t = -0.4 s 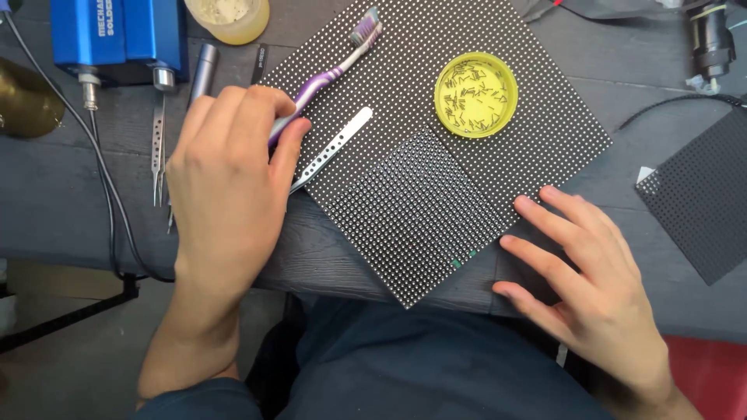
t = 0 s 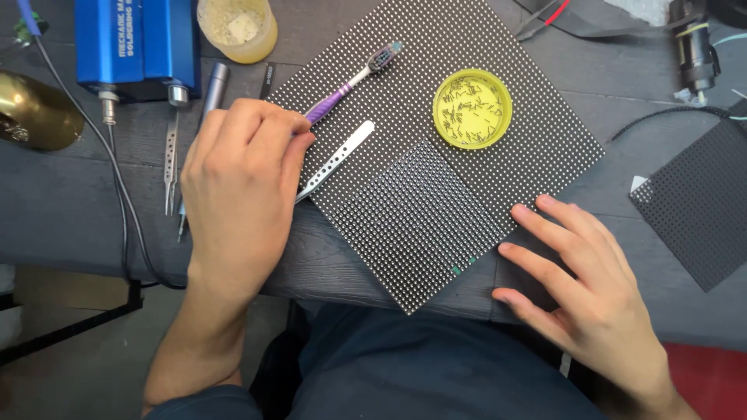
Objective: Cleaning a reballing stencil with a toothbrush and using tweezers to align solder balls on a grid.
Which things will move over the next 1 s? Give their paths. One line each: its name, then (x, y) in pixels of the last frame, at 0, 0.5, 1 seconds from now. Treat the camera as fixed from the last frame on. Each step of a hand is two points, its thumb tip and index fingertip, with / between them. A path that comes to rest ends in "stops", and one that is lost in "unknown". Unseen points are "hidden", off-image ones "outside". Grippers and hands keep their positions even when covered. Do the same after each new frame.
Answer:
left hand: (309, 135)/(302, 131) (332, 173)/(307, 155) (341, 172)/(322, 165)

